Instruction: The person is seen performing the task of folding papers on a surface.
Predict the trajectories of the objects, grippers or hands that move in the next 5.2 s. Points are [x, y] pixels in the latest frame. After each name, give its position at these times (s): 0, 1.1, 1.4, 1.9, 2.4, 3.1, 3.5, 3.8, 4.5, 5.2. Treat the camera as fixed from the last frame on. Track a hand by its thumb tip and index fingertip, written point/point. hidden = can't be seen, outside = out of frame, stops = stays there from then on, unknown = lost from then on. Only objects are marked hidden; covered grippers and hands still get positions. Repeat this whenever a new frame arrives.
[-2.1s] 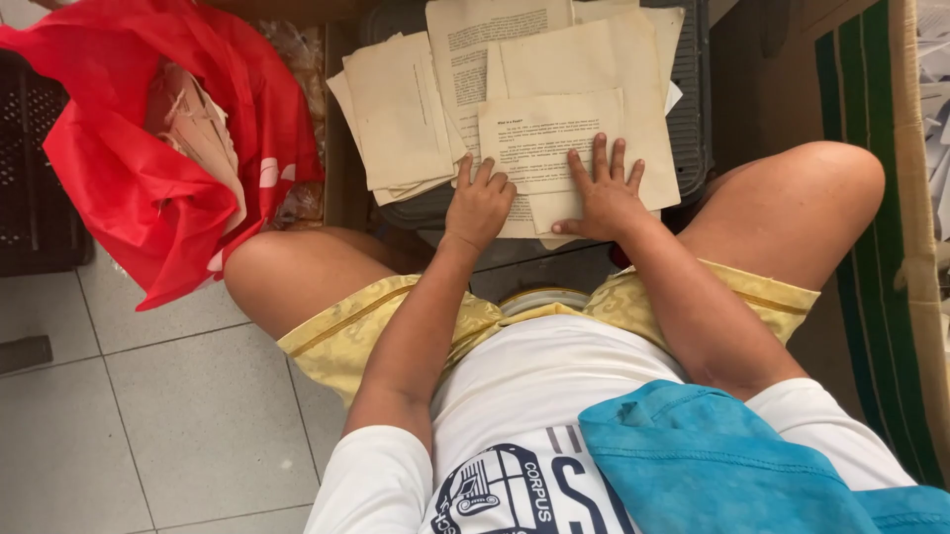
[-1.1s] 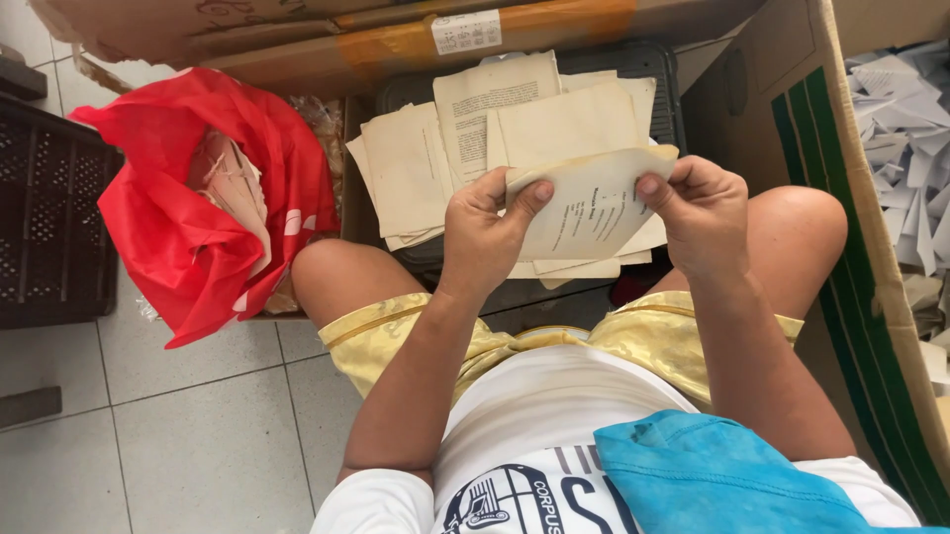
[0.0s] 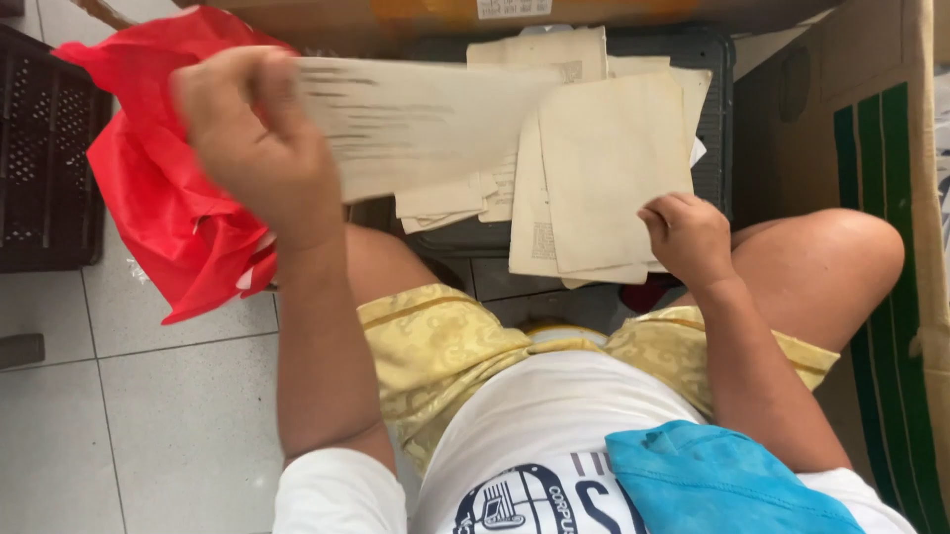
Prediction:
yellowed page with bold headings: [408, 122] [449, 165] stops
yellowed page with hurricane picture: [612, 172] [579, 173] [549, 172] [553, 168] [537, 168] [432, 203] [448, 158] [579, 199] [587, 207] [583, 186]
yellowed page with text and rubric table: hidden hidden hidden hidden [610, 246] [641, 220] [636, 231] [676, 201] stops
left hand: [267, 54]/[282, 62] [619, 209]/[598, 195] [578, 211]/[581, 207] [584, 205]/[585, 198] [555, 200]/[553, 198] [349, 182]/[352, 179] [355, 180]/[354, 179] [492, 207]/[489, 197] [502, 222]/[512, 224] [518, 215]/[506, 213]
right hand: [644, 208]/[648, 216] [624, 215]/[630, 219] [581, 239]/[590, 216] [589, 237]/[599, 203] [623, 215]/[621, 208] [721, 214]/[723, 196] [663, 214]/[713, 153] [653, 210]/[693, 175] [648, 251]/[632, 249] [638, 207]/[644, 217]

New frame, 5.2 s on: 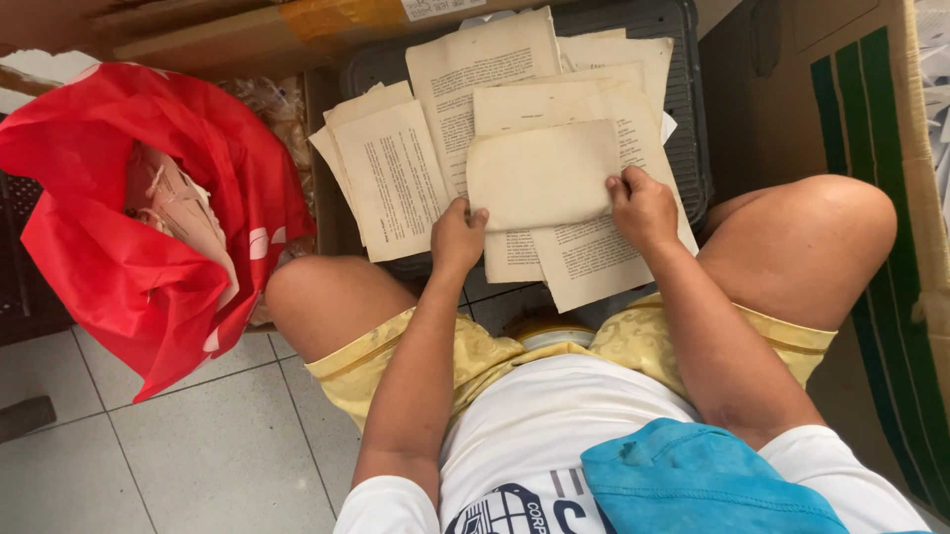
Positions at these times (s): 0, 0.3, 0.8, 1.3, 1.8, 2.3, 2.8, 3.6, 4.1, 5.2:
yellowed page with hurricane picture: [543, 175] [546, 177] [546, 176] [547, 177] [544, 182] [551, 185] [549, 183] [565, 206] [573, 114] [388, 198]
yellowed page with text and rubric table: [606, 249] [606, 249] [606, 249] [606, 249] [606, 249] [606, 249] [606, 249] [606, 249] [606, 249] [586, 228]
left hand: [483, 211]/[472, 209] [482, 212]/[476, 215] [482, 202]/[477, 207] [483, 201]/[471, 186] [502, 191]/[521, 172] [506, 194]/[520, 174] [529, 229]/[542, 207] [527, 198]/[522, 202] [515, 255]/[418, 161] [422, 226]/[421, 201]
right hand: [609, 182]/[617, 191] [608, 187]/[618, 192] [609, 187]/[619, 193] [607, 189]/[616, 191] [576, 199]/[569, 140] [563, 235]/[608, 187] [559, 242]/[608, 185] [608, 204]/[607, 197] [635, 182]/[613, 170] [631, 218]/[669, 192]

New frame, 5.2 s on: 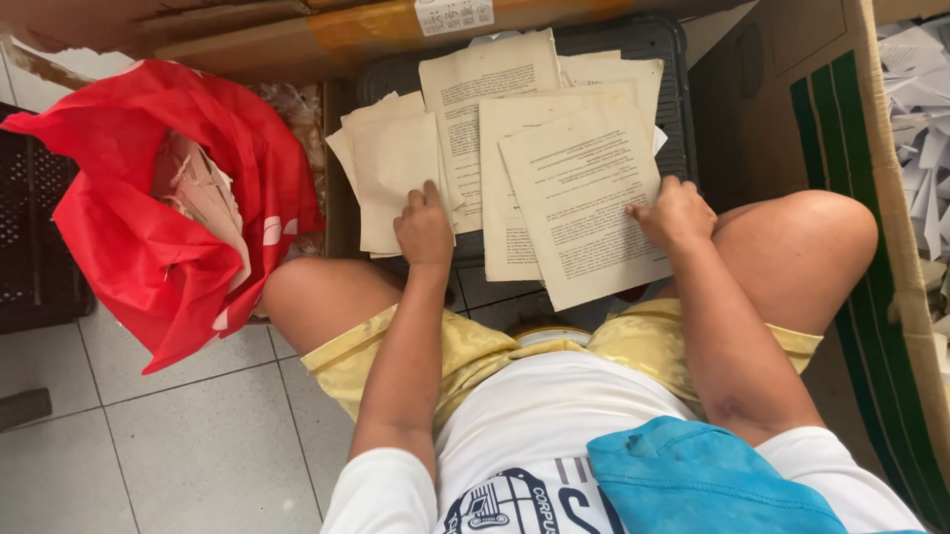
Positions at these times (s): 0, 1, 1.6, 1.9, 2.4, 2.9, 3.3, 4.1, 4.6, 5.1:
yellowed page with text and rubric table: [585, 203] [585, 195] [566, 203] [560, 197] [560, 192] [560, 193] [560, 193] [559, 192] [559, 186] [558, 207]
left hand: [428, 209]/[429, 185] [510, 237]/[528, 235] [512, 228]/[504, 225] [507, 226]/[500, 231] [506, 218]/[499, 226] [508, 219]/[499, 231] [508, 219]/[498, 230] [538, 223]/[547, 201] [529, 227]/[542, 200] [534, 231]/[543, 206]
right hand: [629, 208]/[666, 185] [656, 184]/[689, 147] [619, 219]/[625, 208] [620, 214]/[630, 217] [620, 202]/[628, 202] [620, 198]/[627, 202] [619, 198]/[628, 201] [613, 200]/[646, 187] [555, 268]/[574, 209] [563, 302]/[570, 232]

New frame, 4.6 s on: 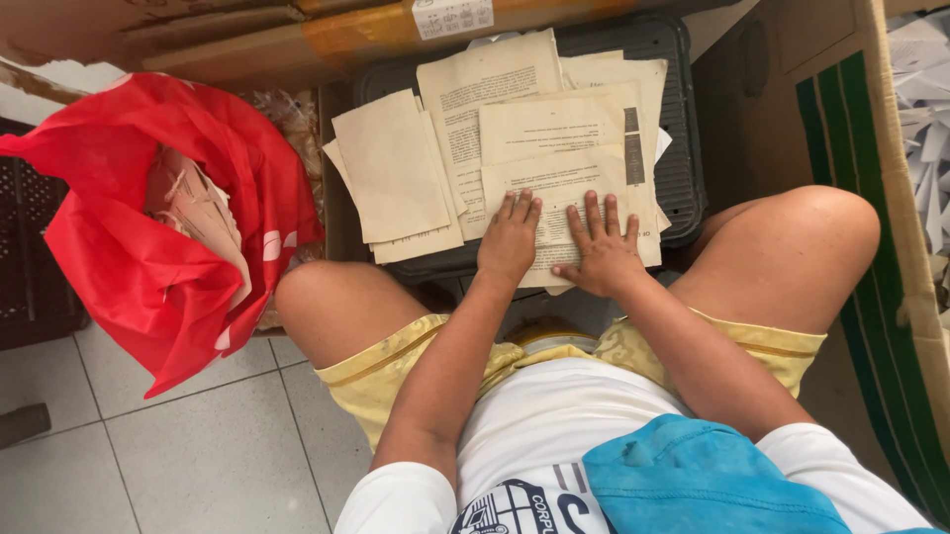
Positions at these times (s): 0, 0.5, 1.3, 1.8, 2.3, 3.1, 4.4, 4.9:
yellowed page with text and rubric table: [555, 190] [558, 221] [551, 231] [574, 220] [533, 338] [374, 213] [382, 239] [382, 239]
yellowed lesson page with answer lines: [551, 264] [551, 264] [551, 264] [551, 264] [551, 264] [550, 217] [542, 230] [567, 229]
left hand: [526, 228]/[538, 202] [531, 232]/[540, 207] [555, 253]/[555, 243] [502, 199]/[505, 200] [538, 304]/[569, 172] [437, 217]/[439, 216] [561, 313]/[543, 262] [602, 290]/[571, 214]
right hand: [553, 270]/[571, 210] [562, 304]/[567, 233] [569, 286]/[568, 241] [620, 209]/[616, 207] [596, 270]/[574, 273] [592, 256]/[626, 234] [591, 225]/[612, 215] [596, 221]/[599, 222]

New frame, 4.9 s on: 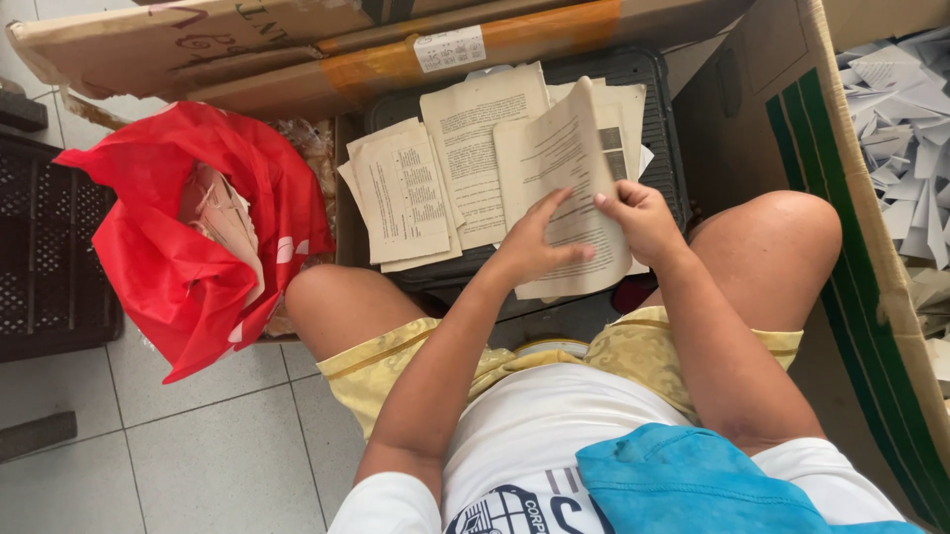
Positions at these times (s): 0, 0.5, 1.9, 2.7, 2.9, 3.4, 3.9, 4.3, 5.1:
yellowed lesson page with answer lines: [561, 185] [539, 189] [537, 188] [550, 191] [487, 187] [316, 163] [357, 189] [421, 143] [560, 213]
yellowed page with dark circle: hidden hidden hidden [609, 175] [622, 189] [616, 194] [594, 213] stops
left hand: [598, 250]/[569, 188] [564, 204]/[566, 207] [560, 218]/[556, 204] [572, 177]/[570, 187] [463, 183]/[463, 194] [287, 157]/[289, 168] [400, 179]/[410, 154] [373, 182]/[377, 166] [496, 219]/[504, 224]
right hand: [594, 197]/[597, 199] [570, 222]/[570, 206] [562, 235]/[572, 202] [587, 191]/[611, 182] [648, 180]/[682, 153] [546, 252]/[560, 204] [611, 120]/[536, 101] [570, 125]/[569, 92] [648, 234]/[609, 238]

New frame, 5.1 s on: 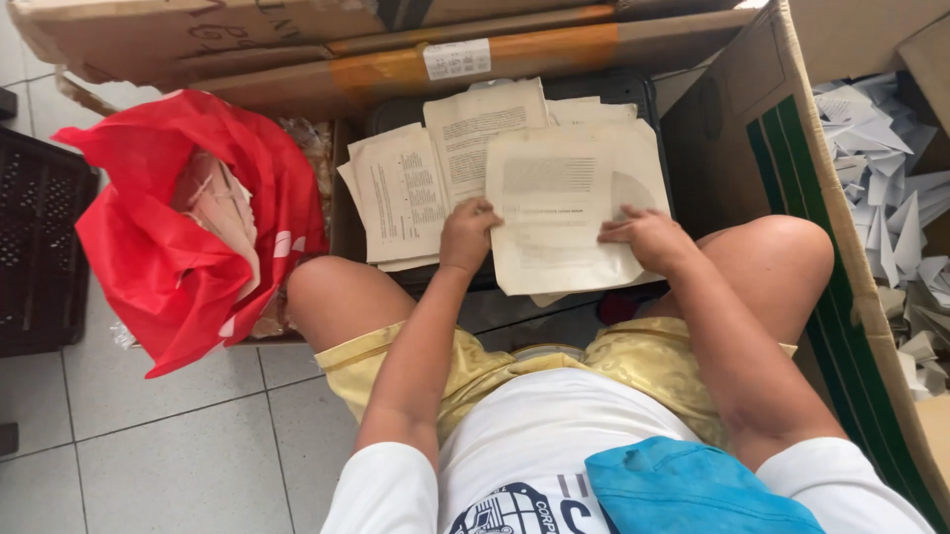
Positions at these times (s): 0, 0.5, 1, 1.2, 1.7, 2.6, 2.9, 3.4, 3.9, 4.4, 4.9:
left hand: [492, 217]/[500, 222] [504, 230]/[494, 243] [501, 225]/[492, 240] [499, 225]/[491, 239] [500, 227]/[494, 240] [498, 230]/[492, 240] [497, 227]/[479, 206] [511, 235]/[522, 186] [524, 239]/[512, 182] [526, 244]/[513, 187] [525, 243]/[509, 190]
right hand: [636, 235]/[600, 239] [604, 200]/[614, 206] [596, 200]/[609, 206] [594, 198]/[608, 205] [595, 197]/[611, 204] [593, 197]/[610, 204] [592, 197]/[609, 203] [591, 197]/[609, 203] [593, 195]/[610, 203] [598, 195]/[621, 178] [545, 253]/[558, 204]

